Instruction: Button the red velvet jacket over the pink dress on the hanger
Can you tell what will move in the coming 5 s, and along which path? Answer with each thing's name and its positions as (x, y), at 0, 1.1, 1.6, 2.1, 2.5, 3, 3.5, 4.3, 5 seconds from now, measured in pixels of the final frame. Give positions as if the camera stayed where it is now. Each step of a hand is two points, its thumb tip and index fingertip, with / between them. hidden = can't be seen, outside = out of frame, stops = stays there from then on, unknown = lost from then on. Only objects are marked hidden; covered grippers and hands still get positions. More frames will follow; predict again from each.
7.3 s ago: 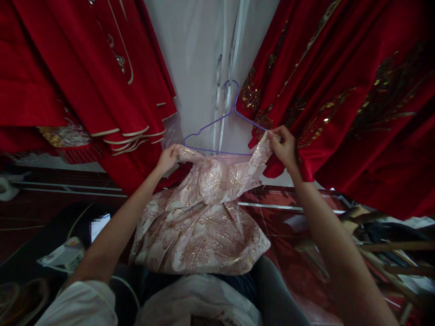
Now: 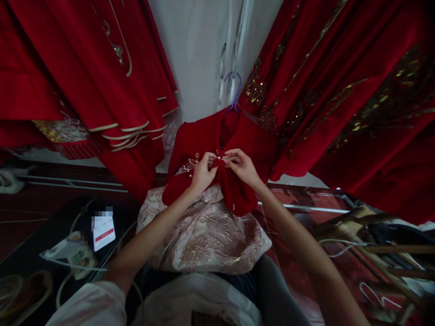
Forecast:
left hand: (215, 166)/(216, 159) (221, 161)/(221, 165) (222, 162)/(227, 162) (220, 160)/(227, 160) (198, 157)/(215, 164) (197, 167)/(197, 166) (195, 164)/(194, 160) (198, 163)/(198, 160) (199, 163)/(199, 160)
right hand: (225, 162)/(226, 155) (225, 158)/(226, 153) (223, 159)/(232, 152) (231, 181)/(237, 162) (211, 184)/(213, 170) (198, 174)/(203, 166) (202, 164)/(204, 159) (203, 161)/(205, 156) (202, 161)/(203, 157)

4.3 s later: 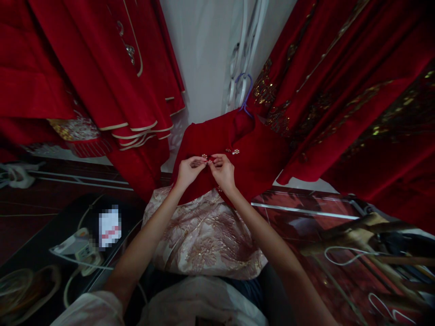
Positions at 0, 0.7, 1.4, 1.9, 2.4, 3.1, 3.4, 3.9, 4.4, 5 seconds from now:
left hand: (206, 164)/(206, 161) (207, 164)/(207, 161) (203, 183)/(199, 178) (209, 193)/(206, 186) (209, 192)/(207, 187) (207, 192)/(206, 189) (208, 193)/(207, 189) (198, 186)/(194, 180) (208, 191)/(208, 188) (209, 181)/(206, 177)
right hand: (211, 162)/(213, 157) (211, 162)/(211, 158) (222, 188)/(220, 187) (223, 194)/(226, 190) (212, 191)/(211, 186) (212, 188)/(209, 188) (213, 189)/(210, 188) (233, 174)/(230, 172) (215, 190)/(214, 186) (215, 192)/(215, 189)

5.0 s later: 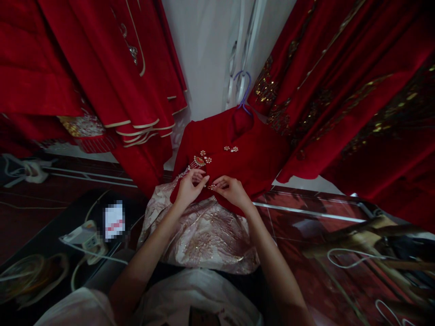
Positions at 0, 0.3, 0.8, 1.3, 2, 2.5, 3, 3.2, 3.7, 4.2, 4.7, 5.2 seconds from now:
red velvet jacket: (228, 157) (228, 157) (229, 157) (230, 160) (233, 162) (235, 137) (238, 129) (239, 130) (183, 168) stops
pink brocade dress: (206, 232) (206, 232) (206, 232) (206, 232) (206, 232) (206, 232) (206, 232) (206, 232) (214, 208) (214, 211) stops
left hand: (207, 177)/(205, 174) (205, 157)/(205, 158) (209, 156)/(208, 158) (230, 153)/(235, 150) (238, 150)/(238, 150) (219, 139)/(219, 140) (200, 122)/(199, 121) (200, 127)/(200, 125) (197, 128)/(199, 128) (190, 149)/(194, 148) (227, 160)/(229, 160) (223, 163)/(226, 165)
right hand: (213, 188)/(213, 185) (217, 189)/(218, 185) (216, 189)/(217, 186) (227, 198)/(224, 194) (232, 186)/(231, 180) (242, 132)/(252, 137) (276, 131)/(276, 135) (273, 132)/(276, 141) (285, 136)/(284, 139) (277, 159)/(278, 162) (282, 153)/(283, 154) (299, 153)/(299, 154)

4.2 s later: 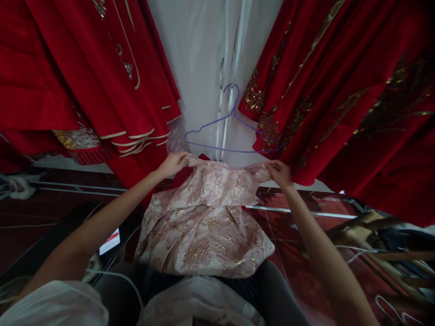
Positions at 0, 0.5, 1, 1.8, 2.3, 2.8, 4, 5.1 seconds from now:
red velvet jacket: (204, 158) (204, 158) (204, 158) (204, 158) (204, 158) (204, 158) (177, 181) (180, 179)
pink brocade dress: (211, 216) (210, 217) (208, 216) (204, 215) (204, 214) (204, 215) (206, 206) (205, 204)
left hand: (185, 156)/(189, 155) (221, 165)/(223, 166) (218, 169)/(220, 170) (205, 153)/(206, 151) (179, 152)/(179, 150) (184, 145)/(185, 143) (192, 169)/(194, 168) (187, 173)/(185, 173)
right hand: (267, 163)/(269, 164) (272, 156)/(273, 157) (287, 156)/(287, 156) (263, 132)/(262, 132) (266, 128)/(267, 131) (266, 130)/(268, 132) (269, 127)/(272, 130) (268, 128)/(271, 131)

